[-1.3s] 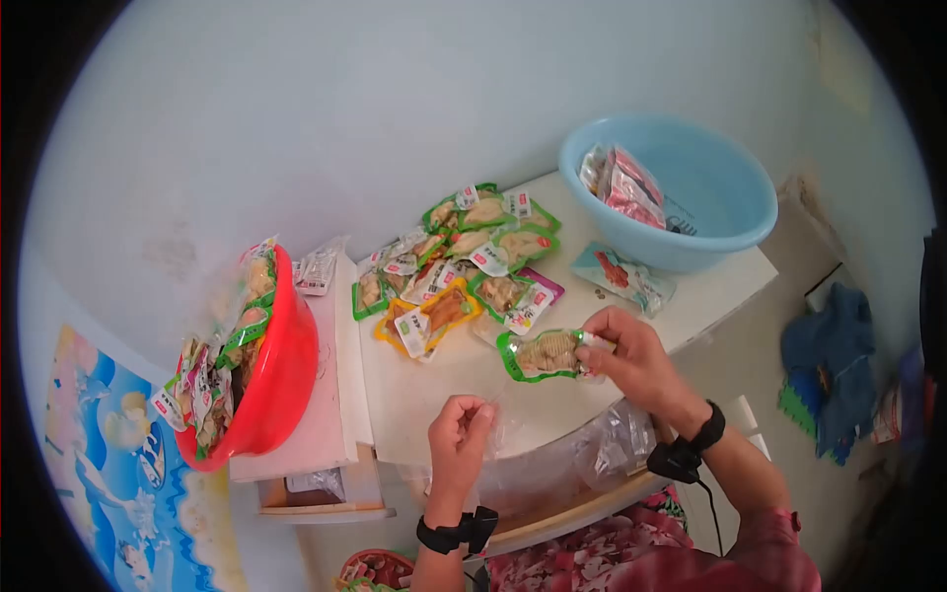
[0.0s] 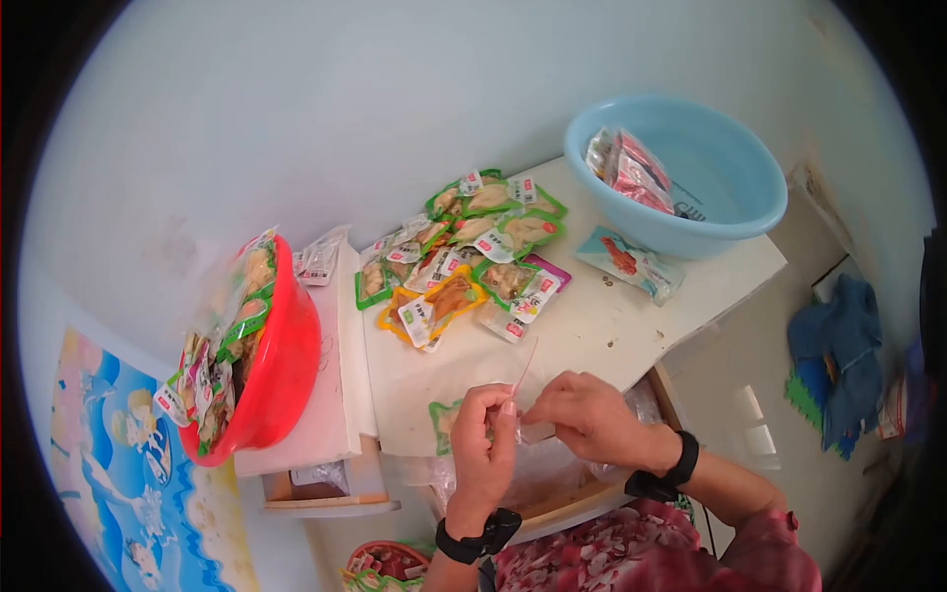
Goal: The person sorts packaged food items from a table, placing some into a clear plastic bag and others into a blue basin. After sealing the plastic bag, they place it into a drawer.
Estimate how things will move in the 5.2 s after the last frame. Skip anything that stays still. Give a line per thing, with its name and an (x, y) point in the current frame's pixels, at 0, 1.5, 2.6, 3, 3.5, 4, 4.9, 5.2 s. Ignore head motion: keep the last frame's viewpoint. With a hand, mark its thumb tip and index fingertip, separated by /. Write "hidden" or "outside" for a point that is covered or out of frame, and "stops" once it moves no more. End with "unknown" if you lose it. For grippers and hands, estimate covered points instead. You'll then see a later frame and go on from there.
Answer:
clear zip bag: (459, 400) (446, 403) (464, 408) (494, 408) (488, 396) (486, 392) (493, 400) (503, 404)
green snack packet: (450, 425) (482, 420) stops
green snack packet: (513, 284) (486, 278) (583, 396) (517, 397) (488, 384) (479, 372) (486, 381) (493, 384)
left hand: (509, 405)/(509, 401) (516, 421)/(513, 415) (545, 422)/(541, 415) (584, 431)/(583, 417) (441, 424)/(418, 399) (464, 412)/(443, 386) (467, 411)/(442, 387) (478, 411)/(455, 381)
right hand: (558, 424)/(531, 420) (522, 311)/(498, 281) (628, 373)/(626, 388) (552, 386)/(543, 381) (517, 406)/(513, 339) (516, 395)/(513, 325) (529, 409)/(495, 344) (531, 391)/(483, 351)

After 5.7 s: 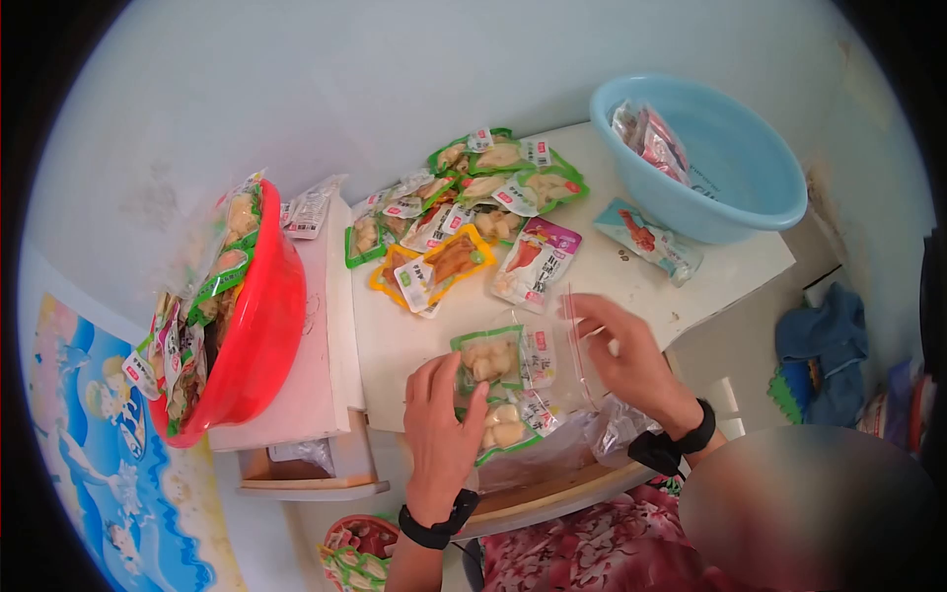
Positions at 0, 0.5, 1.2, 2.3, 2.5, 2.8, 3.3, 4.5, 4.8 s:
clear zip bag: (518, 382) (514, 371) (400, 409) (528, 354) stops
green snack packet: (448, 155) (448, 155) (448, 155) (448, 155) (448, 155) (448, 155) (459, 149) (634, 333) (655, 347)
left hand: (477, 389)/(455, 355) (537, 417)/(515, 376) (420, 470)/(398, 440) (465, 413)/(454, 370) (464, 312)/(451, 273) (430, 227)/(418, 217) (464, 159)/(455, 146) (613, 343)/(653, 314) (638, 396)/(667, 373)
right hand: (573, 354)/(570, 293) (562, 355)/(583, 293) (460, 356)/(459, 352) (636, 291)/(627, 281) (643, 292)/(630, 286) (650, 294)/(634, 286) (647, 293)/(634, 285) (692, 331)/(648, 317) (681, 358)/(660, 343)

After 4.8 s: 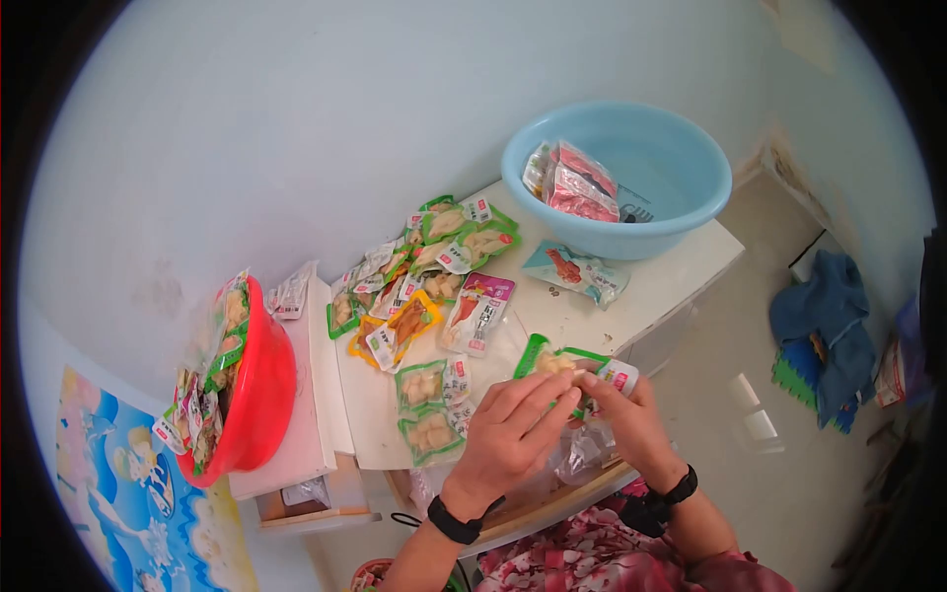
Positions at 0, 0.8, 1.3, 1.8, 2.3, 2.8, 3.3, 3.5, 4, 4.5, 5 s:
clear zip bag: (462, 397) (464, 390) (439, 404) (411, 411) (438, 401) (465, 394) (469, 389) (468, 390) (467, 392) (467, 392) (481, 385)
green snack packet: (574, 370) (585, 369) (499, 381) (450, 380) stops
green snack packet: (343, 309) (343, 309) (343, 309) (343, 309) (343, 309) (336, 311) (346, 297) (352, 299) (404, 316) (559, 403) (605, 386)
left hand: (552, 416)/(567, 392) (518, 399)/(517, 396) (523, 408)/(521, 398) (531, 423)/(531, 406) (471, 395)/(470, 385) (367, 316)/(365, 315) (365, 307)/(345, 308) (360, 318)/(343, 312) (367, 345)/(360, 312) (511, 413)/(532, 390) (535, 416)/(511, 394)
right hand: (589, 376)/(574, 366) (606, 370)/(592, 370) (519, 382)/(515, 389) (461, 380)/(469, 373) (518, 370)/(514, 368) (564, 328)/(558, 325) (563, 334)/(556, 330) (559, 338)/(553, 333) (594, 321)/(579, 322) (579, 403)/(582, 384) (636, 385)/(638, 373)

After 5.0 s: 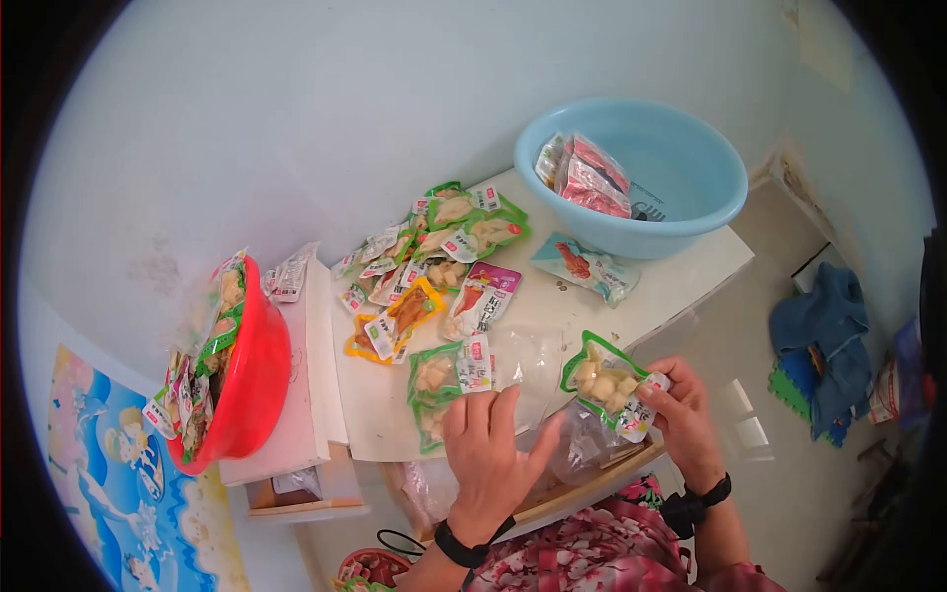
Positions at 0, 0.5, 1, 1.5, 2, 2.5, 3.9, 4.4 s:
clear zip bag: (488, 382) (468, 391) (440, 410) (459, 404) (469, 400) (472, 400) (394, 355) (387, 360)
green snack packet: (611, 386) (530, 397) (457, 428) (476, 427) (470, 426) (470, 426) hidden hidden
left hand: (540, 414)/(517, 391) (538, 419)/(540, 410) (533, 429)/(531, 416) (499, 459)/(465, 404) (489, 454)/(476, 405) (496, 457)/(473, 400) (367, 372)/(361, 369) (362, 367)/(365, 352)
right hand: (644, 387)/(646, 375) (560, 383)/(559, 377) (467, 405)/(471, 392) (476, 408)/(480, 397) (566, 421)/(554, 390) (560, 438)/(564, 431) (494, 285)/(494, 288) (473, 273)/(476, 276)

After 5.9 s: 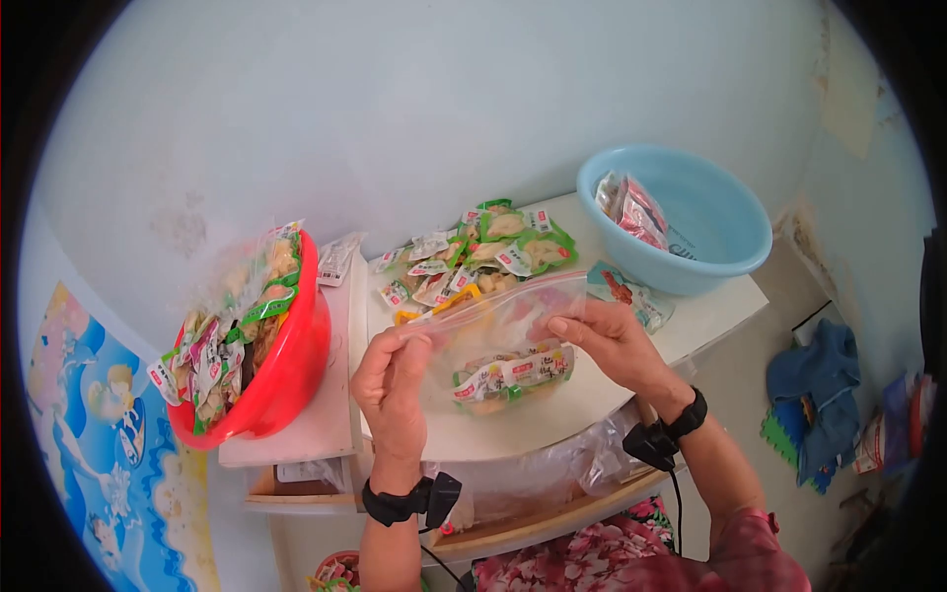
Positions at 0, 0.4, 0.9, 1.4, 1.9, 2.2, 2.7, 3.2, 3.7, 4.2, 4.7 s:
clear zip bag: (500, 343) (497, 342) (504, 351) (540, 383) (506, 361) (514, 291) (668, 180) (677, 204) (664, 208) stops
left hand: (422, 346)/(423, 331) (475, 371)/(485, 357) (468, 359)/(432, 320) (537, 417)/(540, 328) (501, 381)/(491, 346) (501, 292)/(491, 259) (665, 169)/(654, 163) (679, 198)/(668, 189) (658, 193)/(644, 175) (478, 466)/(478, 451) (456, 518)/(456, 497)
right hand: (554, 327)/(538, 327) (556, 315)/(534, 320) (553, 322)/(570, 346) (549, 342)/(566, 361) (586, 336)/(582, 349) (597, 358)/(591, 367) (601, 372)/(597, 371) (606, 368)/(605, 369) (610, 362)/(609, 358) (597, 365)/(594, 361) (593, 366)/(589, 362)

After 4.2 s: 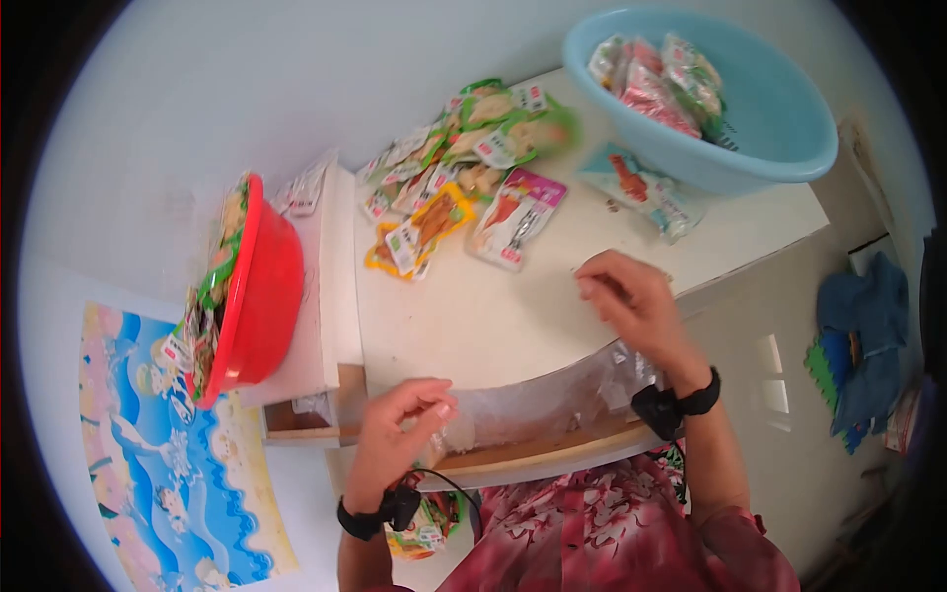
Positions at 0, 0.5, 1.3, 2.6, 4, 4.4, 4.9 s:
clear zip bag: hidden hidden (471, 411) (478, 406) (490, 325) (483, 328) (483, 328)
left hand: (441, 407)/(444, 388) (444, 447)/(443, 425) (454, 433)/(452, 429) (404, 435)/(408, 414) (453, 354)/(426, 310) (406, 323)/(384, 283) (419, 198)/(407, 185)
right hand: (587, 287)/(585, 281) (583, 288)/(580, 282) (582, 288)/(580, 282) (495, 360)/(482, 363) (557, 311)/(560, 257) (554, 305)/(560, 258) (562, 305)/(563, 273)

